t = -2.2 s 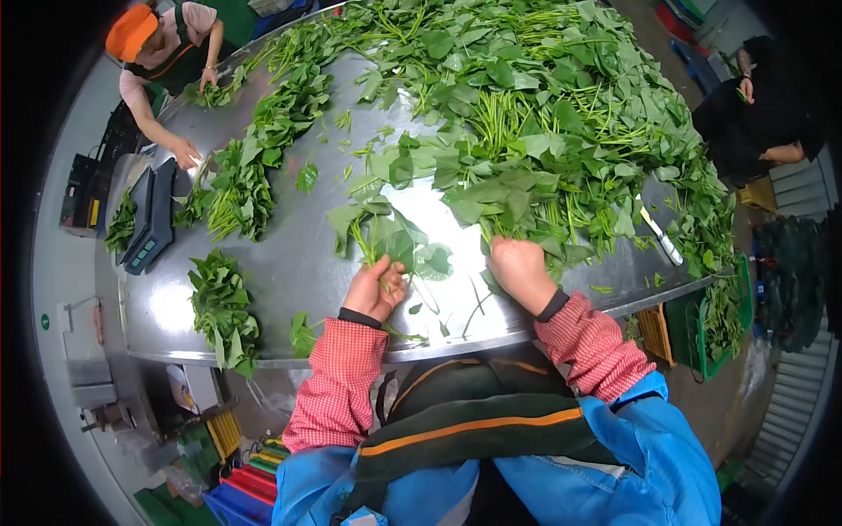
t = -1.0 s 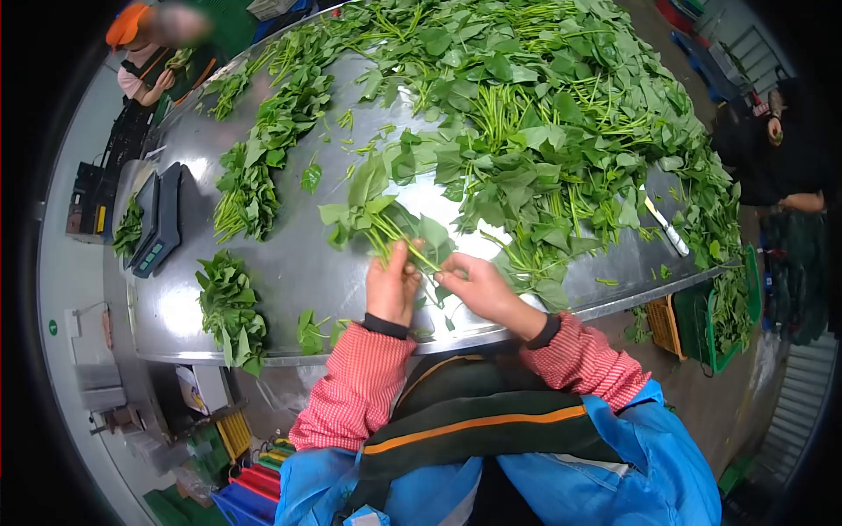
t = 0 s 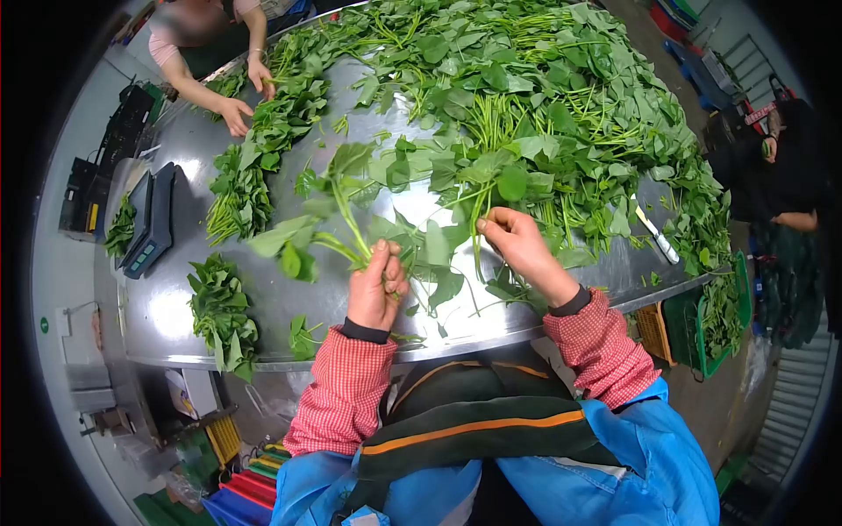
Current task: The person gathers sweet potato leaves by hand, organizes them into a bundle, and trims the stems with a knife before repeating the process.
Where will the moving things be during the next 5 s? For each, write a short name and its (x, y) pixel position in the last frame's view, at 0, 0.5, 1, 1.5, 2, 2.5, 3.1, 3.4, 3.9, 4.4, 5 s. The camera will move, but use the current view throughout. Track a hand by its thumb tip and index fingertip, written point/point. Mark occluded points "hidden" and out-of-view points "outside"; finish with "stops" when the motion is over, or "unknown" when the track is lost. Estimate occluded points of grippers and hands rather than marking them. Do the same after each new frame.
bunch of sweet potato leaves: (339, 230) (352, 229) (374, 247) (378, 238) (363, 243) (359, 223) (318, 248) (327, 260) (368, 239) (379, 241) (386, 265)
left hand: (386, 242)/(398, 251) (386, 243)/(394, 243) (404, 273)/(415, 268) (353, 276)/(343, 248) (363, 263)/(375, 268) (402, 258)/(396, 256) (346, 261)/(347, 259) (348, 273)/(353, 274) (403, 261)/(394, 260) (398, 254)/(397, 258) (408, 287)/(412, 284)
right hand: (480, 227)/(485, 237) (443, 241)/(445, 247) (431, 271)/(434, 271) (462, 315)/(474, 309) (512, 247)/(513, 246) (465, 228)/(470, 236) (413, 350)/(425, 347) (451, 284)/(465, 266) (436, 284)/(449, 280) (470, 270)/(472, 284) (507, 246)/(516, 244)

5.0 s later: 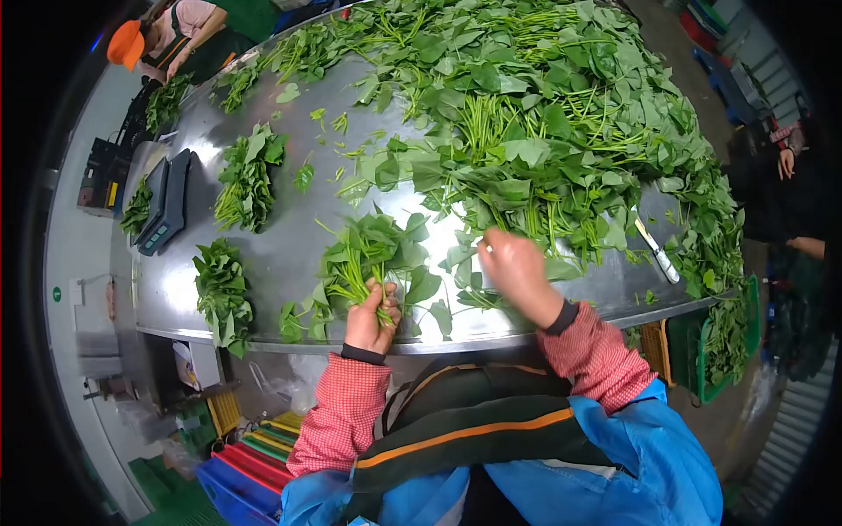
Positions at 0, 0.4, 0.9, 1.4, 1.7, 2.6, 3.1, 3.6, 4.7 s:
bunch of sweet potato leaves: (360, 263) (368, 247) (427, 252) (406, 261) (387, 252) (375, 249) (372, 243) (344, 218) (375, 244)
left hand: (379, 285)/(384, 283) (402, 270)/(408, 272) (470, 281)/(465, 277) (445, 291)/(444, 281) (416, 288)/(418, 277) (384, 282)/(391, 276) (375, 272)/(385, 271) (340, 259)/(346, 258) (391, 259)/(407, 266)
right hand: (478, 253)/(488, 251) (496, 225)/(505, 232) (472, 250)/(485, 256) (457, 275)/(468, 277) (424, 273)/(441, 279) (392, 272)/(399, 262) (398, 318)/(399, 294) (396, 254)/(415, 227) (523, 239)/(539, 233)

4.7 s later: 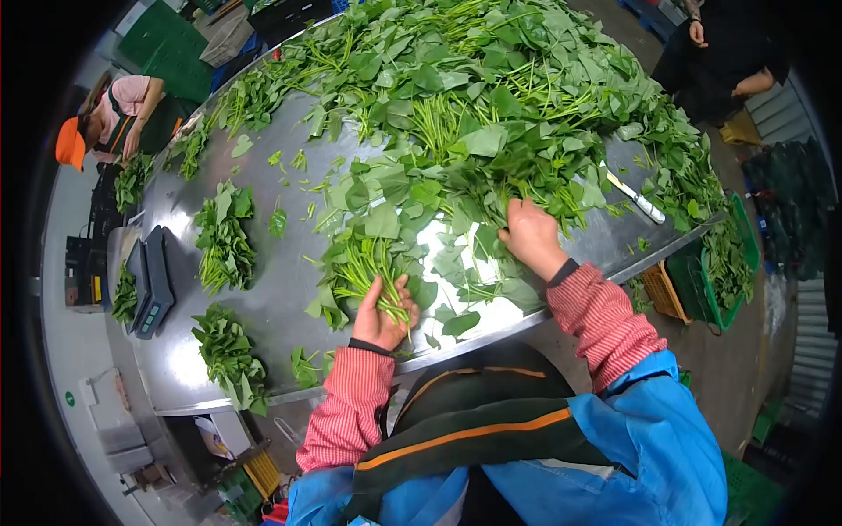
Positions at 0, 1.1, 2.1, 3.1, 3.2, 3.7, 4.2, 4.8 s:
bunch of sweet potato leaves: (364, 267) (367, 246) (316, 263) (359, 270) (346, 273) (347, 249) (297, 269) (302, 270)
left hand: (384, 278)/(400, 280) (414, 267)/(415, 272) (335, 263)/(340, 264) (391, 284)/(397, 281) (377, 284)/(385, 285) (403, 266)/(399, 262) (326, 256)/(336, 251) (322, 257)/(331, 253)
right hand: (504, 223)/(518, 213) (496, 236)/(498, 220) (415, 311)/(417, 298) (436, 329)/(447, 318) (467, 282)/(482, 277) (458, 254)/(465, 244) (463, 289)/(474, 284) (446, 296)/(461, 290)

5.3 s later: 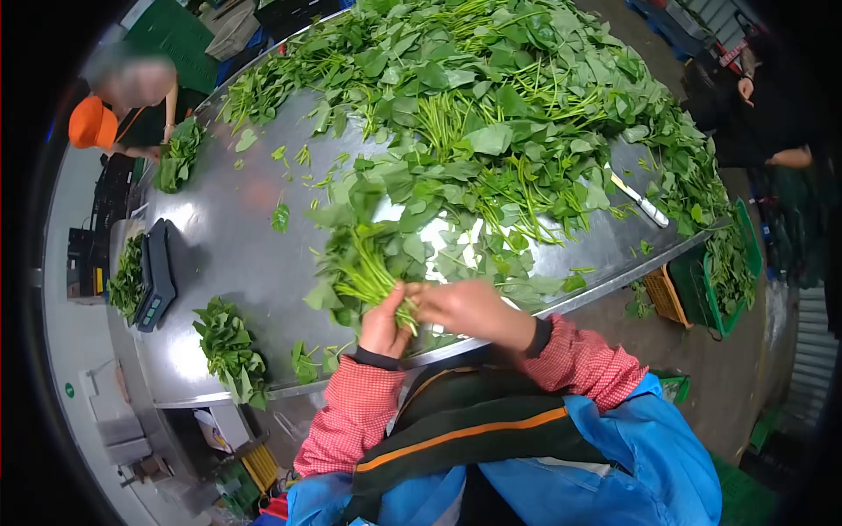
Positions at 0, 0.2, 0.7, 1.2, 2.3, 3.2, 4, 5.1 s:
bunch of sweet potato leaves: (363, 268) (360, 272) (380, 250) (341, 260) (385, 247) (338, 277) (360, 239) (427, 253)
left hand: (393, 281)/(404, 284) (386, 284)/(394, 287) (419, 264)/(430, 262) (371, 254)/(381, 250) (432, 259)/(434, 256) (377, 272)/(381, 271) (420, 253)/(419, 247) (478, 266)/(484, 259)
right hand: (438, 290)/(444, 292) (500, 230)/(509, 233) (476, 251)/(480, 239) (484, 304)/(490, 297) (475, 255)/(480, 249) (472, 308)/(484, 304) (430, 203)/(445, 200) (493, 275)/(506, 268)

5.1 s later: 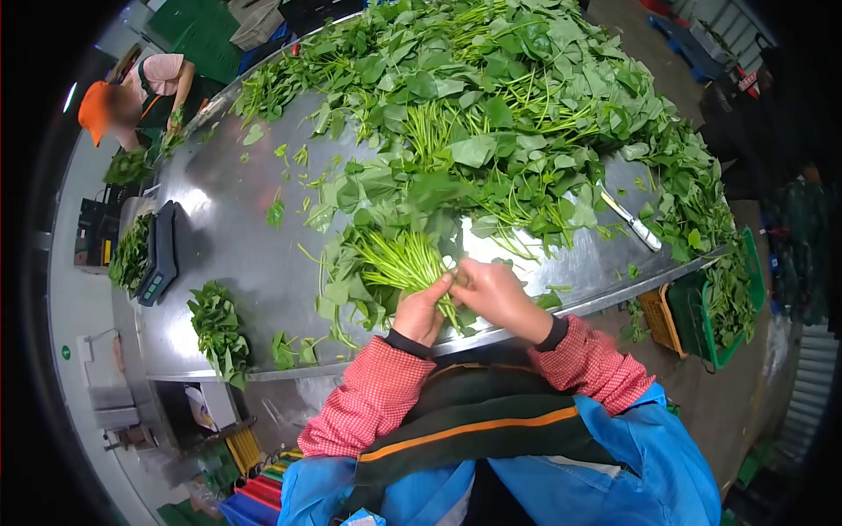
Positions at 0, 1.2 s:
bunch of sweet potato leaves: (392, 258) (362, 272)
left hand: (442, 275)/(449, 269) (410, 288)/(410, 282)
right hand: (453, 285)/(468, 280) (440, 298)/(453, 289)

